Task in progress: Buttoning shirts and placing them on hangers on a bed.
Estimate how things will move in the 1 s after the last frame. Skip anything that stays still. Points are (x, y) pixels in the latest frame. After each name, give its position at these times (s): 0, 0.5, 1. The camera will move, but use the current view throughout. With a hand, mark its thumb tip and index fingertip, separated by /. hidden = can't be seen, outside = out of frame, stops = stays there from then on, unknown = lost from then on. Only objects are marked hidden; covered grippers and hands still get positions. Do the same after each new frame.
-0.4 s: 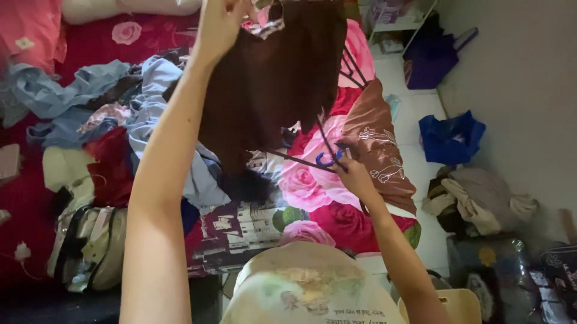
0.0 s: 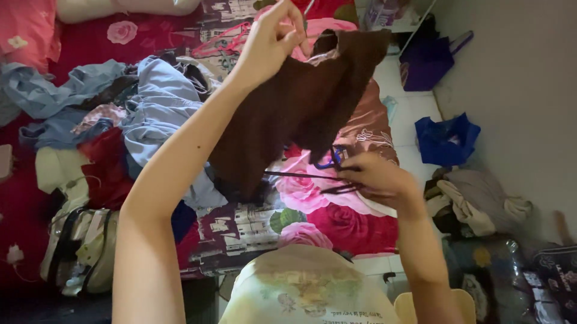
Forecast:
dark brown garment: (288, 108) (292, 162) (277, 165)
left hand: (301, 33)/(300, 29) (244, 104)/(247, 96) (292, 166)/(301, 178)
right hand: (342, 177)/(343, 173) (327, 172)/(323, 175) (302, 164)/(299, 168)

